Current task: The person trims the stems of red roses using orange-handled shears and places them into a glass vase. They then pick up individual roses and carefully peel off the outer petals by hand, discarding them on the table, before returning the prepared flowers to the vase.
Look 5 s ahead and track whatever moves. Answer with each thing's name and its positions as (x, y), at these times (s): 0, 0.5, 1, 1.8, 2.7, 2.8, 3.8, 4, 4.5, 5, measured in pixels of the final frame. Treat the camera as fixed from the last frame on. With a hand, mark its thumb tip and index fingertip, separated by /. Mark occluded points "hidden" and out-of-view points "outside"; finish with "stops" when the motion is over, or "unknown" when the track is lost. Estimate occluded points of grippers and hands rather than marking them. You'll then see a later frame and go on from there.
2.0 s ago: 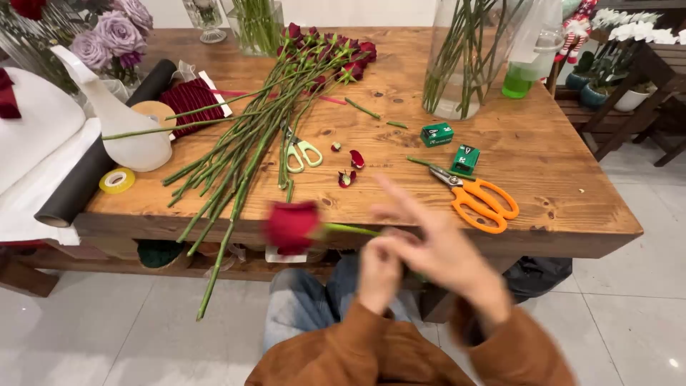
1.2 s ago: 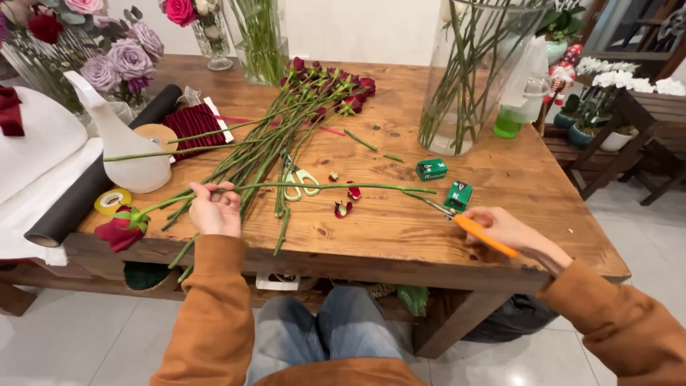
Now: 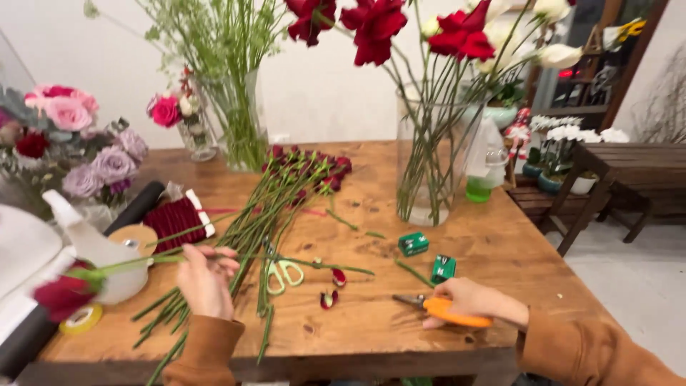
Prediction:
orange-handled shears: (445, 310) (445, 309) (445, 309) (445, 309) (442, 311) (440, 310) (426, 290) (411, 299) (381, 340) (409, 358)
long-stemmed red rose: (198, 256) outside outside (430, 59) hidden hidden hidden hidden hidden hidden
long-stemmed red rose: (227, 217) hidden hidden hidden (223, 225) (221, 208) (158, 168) (162, 200) (226, 232) (244, 261)
left hand: (187, 245)/(210, 252) outside outside (438, 122)/(429, 102) (230, 221)/(229, 220) (229, 207)/(229, 209) (145, 190)/(141, 184) (148, 211)/(149, 211) (201, 286)/(211, 278) (270, 285)/(275, 279)
right hand: (424, 323)/(431, 311) (438, 149)/(435, 134) (468, 83)/(470, 87) (478, 89)/(480, 86) (444, 327)/(439, 300) (447, 335)/(438, 303) (417, 290)/(412, 296) (396, 303)/(396, 304) (365, 336)/(364, 345) (394, 351)/(387, 353)

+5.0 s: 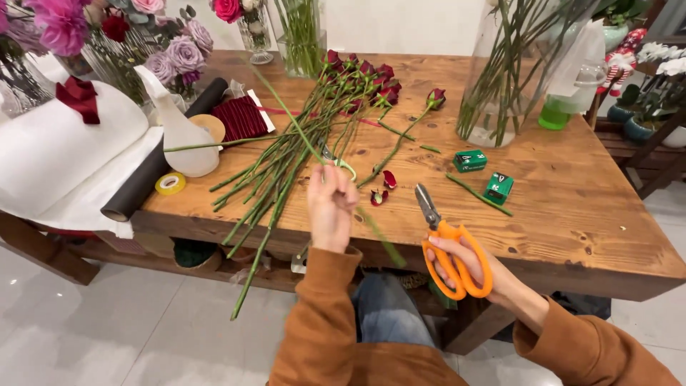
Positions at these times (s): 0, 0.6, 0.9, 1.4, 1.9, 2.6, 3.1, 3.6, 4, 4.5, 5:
orange-handled shears: (448, 247) (458, 231) (457, 219) (464, 209) (455, 208) stops
long-stemmed red rose: (305, 139) (282, 102) (295, 128) (301, 134) (432, 188) (429, 250) (473, 263) (460, 261) (459, 258) (461, 254) (465, 254)
left hand: (327, 166)/(331, 162) (372, 156)/(375, 156) (379, 164)/(382, 165) (385, 170)/(386, 173) (490, 301)/(489, 304) (434, 256)/(436, 252) (429, 265)/(429, 262) (446, 265)/(441, 249) (448, 261)/(438, 263) (447, 263)/(441, 269) (452, 267)/(453, 266)
right hand: (434, 241)/(426, 244) (451, 208)/(433, 230) (439, 198)/(432, 225) (440, 211)/(452, 218) (422, 128)/(411, 117) (441, 268)/(433, 253) (459, 266)/(451, 261) (459, 267)/(447, 267) (456, 267)/(441, 270) (463, 264)/(449, 272) (466, 269)/(461, 276)

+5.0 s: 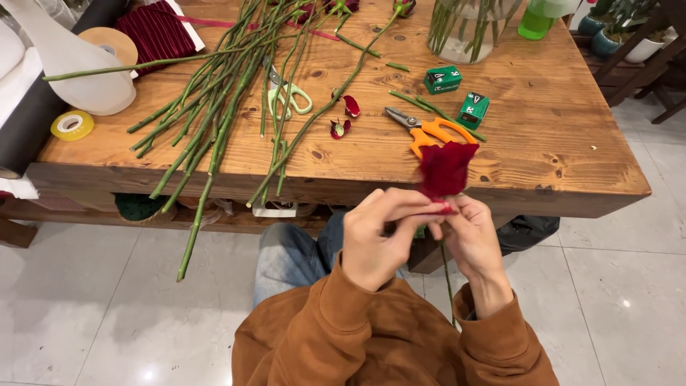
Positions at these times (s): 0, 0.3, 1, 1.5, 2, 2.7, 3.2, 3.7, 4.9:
long-stemmed red rose: (444, 187) (456, 187) (444, 192) (436, 189) (445, 186) (432, 189) (422, 186) (431, 191) (418, 185)
red rose petal: (437, 207) (321, 129) (320, 140) stops
left hand: (431, 204)/(434, 203) (340, 135)/(315, 99) (444, 217)/(450, 216) (429, 204)/(439, 200) (407, 220)/(416, 219) (432, 205)/(438, 202) (427, 206)/(439, 209) (404, 190)/(412, 176) (426, 201)/(437, 200)
right hand: (442, 201)/(437, 209) (451, 202)/(440, 199) (439, 202)/(435, 188) (437, 202)/(430, 193) (449, 200)/(446, 191) (434, 203)/(440, 192) (430, 209)/(430, 196) (432, 205)/(429, 199) (429, 209)/(425, 199)

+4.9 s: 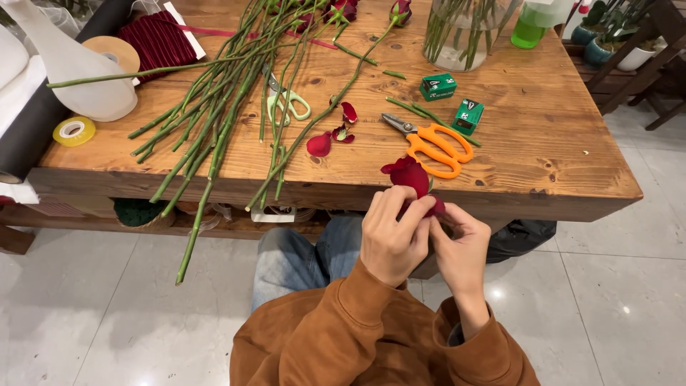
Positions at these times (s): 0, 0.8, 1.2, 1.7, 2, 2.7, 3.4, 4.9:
long-stemmed red rose: (415, 189) (442, 200) (443, 198) (453, 200) (438, 203) (433, 205) (430, 202) (417, 207)
left hand: (422, 204)/(433, 204) (421, 211)/(441, 207) (435, 219)/(455, 215) (394, 221)/(422, 236) (413, 194)/(412, 161) (422, 207)/(426, 195) (424, 202)/(421, 206) (406, 213)/(417, 198)
right hand: (425, 213)/(422, 203) (434, 213)/(441, 200) (438, 211)/(439, 204) (445, 210)/(449, 202) (436, 210)/(442, 201) (427, 211)/(431, 202) (423, 210)/(426, 202) (419, 214)/(418, 209)

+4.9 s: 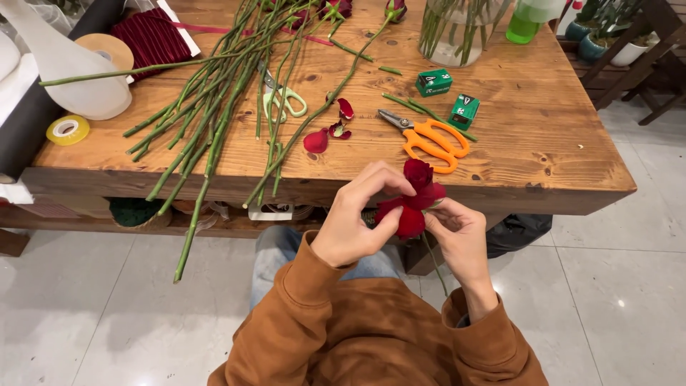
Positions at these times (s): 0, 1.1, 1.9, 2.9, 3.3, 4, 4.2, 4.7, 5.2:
long-stemmed red rose: (415, 202) (426, 195) (426, 194) (431, 193) (427, 199) (433, 200) stops
left hand: (404, 208)/(415, 192) (409, 227)/(415, 237) (402, 200)/(400, 184) (417, 201)/(424, 201) (416, 211)/(431, 212) (405, 196)/(407, 176) (416, 204)/(411, 186) (417, 199)/(422, 199) (420, 211)/(431, 211)
right hand: (417, 210)/(416, 204) (418, 210)/(422, 199) (410, 206)/(420, 198) (421, 209)/(431, 206) (425, 213)/(430, 213) (427, 211)/(431, 213) (425, 211)/(429, 216) (422, 212)/(425, 219) (430, 217)/(432, 229)

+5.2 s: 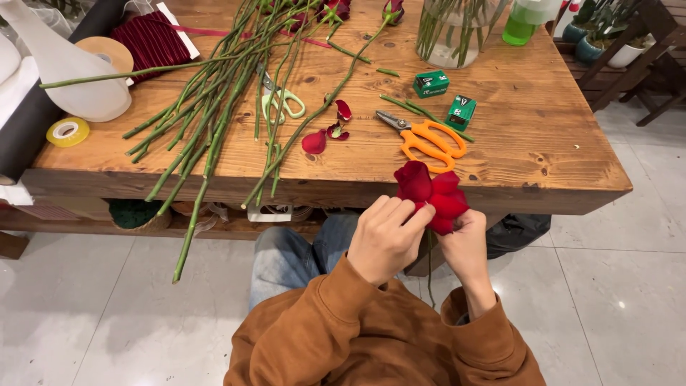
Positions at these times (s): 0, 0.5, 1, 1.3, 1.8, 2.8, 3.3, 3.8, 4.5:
left hand: (418, 212)/(429, 212) (394, 193)/(395, 171) (405, 196)/(391, 176) (413, 202)/(407, 185) (414, 201)/(418, 198) (395, 195)/(401, 182) (416, 209)/(413, 198) (409, 205)/(419, 203) (374, 193)/(380, 180)
right hand: (429, 218)/(431, 230) (432, 214)/(431, 202) (429, 214)/(428, 214) (425, 214)/(423, 209) (428, 217)/(426, 217) (419, 211)/(425, 206) stops

